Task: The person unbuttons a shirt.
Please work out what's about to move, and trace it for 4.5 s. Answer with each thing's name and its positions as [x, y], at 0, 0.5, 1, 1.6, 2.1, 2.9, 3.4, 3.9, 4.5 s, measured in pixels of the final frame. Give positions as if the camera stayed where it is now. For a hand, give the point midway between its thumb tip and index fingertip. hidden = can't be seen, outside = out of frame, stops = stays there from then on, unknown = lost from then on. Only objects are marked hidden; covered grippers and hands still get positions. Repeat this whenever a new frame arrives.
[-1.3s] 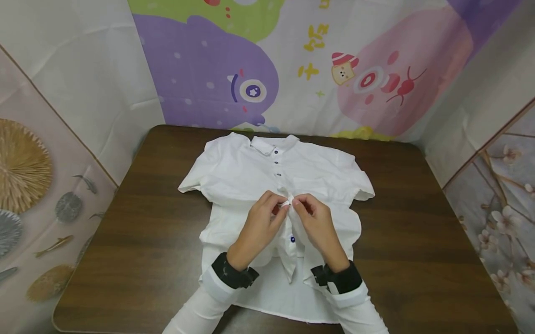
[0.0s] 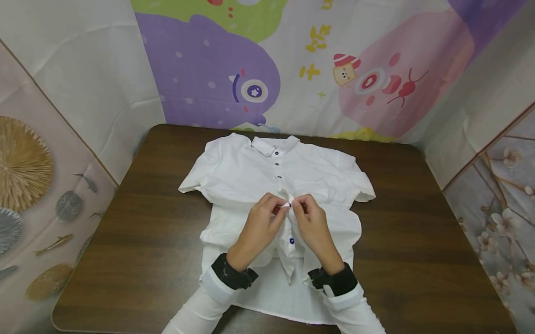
left hand: [283, 205] [280, 207] [274, 220] [266, 233] [265, 243] stops
right hand: [290, 201] [293, 204] [295, 213] [295, 234] [290, 245] [274, 220] stops

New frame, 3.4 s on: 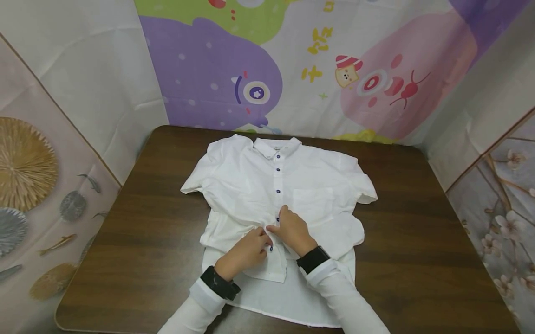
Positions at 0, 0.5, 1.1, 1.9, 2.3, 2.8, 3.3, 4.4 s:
left hand: [265, 244] [265, 245] [266, 246] [276, 225] [274, 211] [262, 204] [272, 196] [283, 204]
right hand: [272, 221] [277, 218] [275, 219] [281, 207] [285, 200] stops

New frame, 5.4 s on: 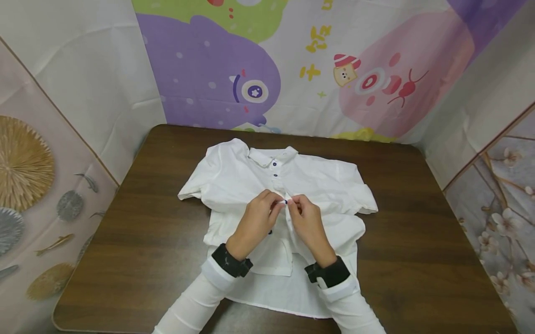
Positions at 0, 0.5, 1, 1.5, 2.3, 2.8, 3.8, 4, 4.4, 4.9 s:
left hand: [280, 202] [279, 202] [275, 206] [271, 219] [267, 233] stops
right hand: [286, 200] [287, 201] [292, 199] [295, 214] [293, 233] [290, 228] [276, 204] [272, 208] [272, 213] [275, 210]

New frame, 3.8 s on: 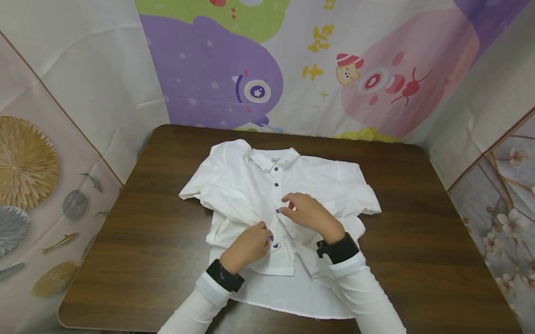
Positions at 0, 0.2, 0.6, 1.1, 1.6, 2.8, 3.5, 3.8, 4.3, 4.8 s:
left hand: [267, 236] [267, 236] [267, 236] [267, 236] [267, 235] [269, 229] [279, 210] stops
right hand: [278, 204] [275, 208] [274, 213] [277, 210] [275, 215] [276, 227] [282, 209] stops

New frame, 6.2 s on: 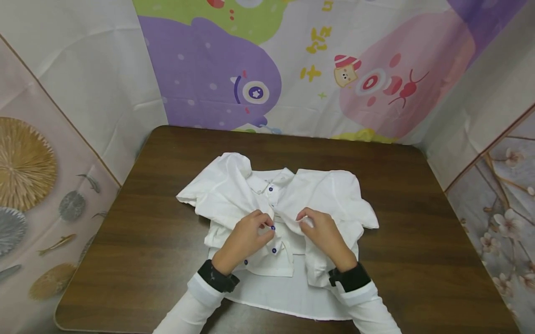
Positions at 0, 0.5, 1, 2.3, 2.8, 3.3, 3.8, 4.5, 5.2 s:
left hand: [270, 227] [266, 236] [265, 241] [267, 245] [271, 227] [274, 197] [281, 193] [279, 196] [279, 199]
right hand: [295, 219] [296, 232] [291, 229] [271, 211] [276, 202] [281, 194] [285, 192] [285, 194] [284, 198]

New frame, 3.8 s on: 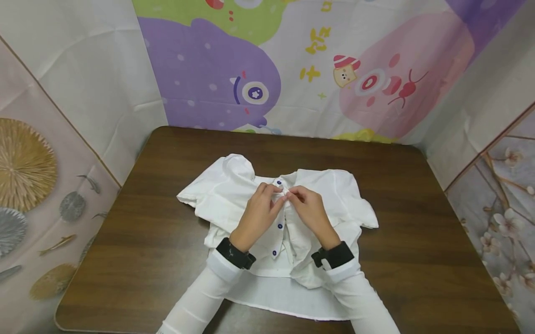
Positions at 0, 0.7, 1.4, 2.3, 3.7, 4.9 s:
left hand: [280, 193] [279, 196] [278, 199] [278, 203] [263, 233] [269, 224]
right hand: [284, 192] [284, 194] [284, 198] [284, 204] [280, 228] [278, 206]

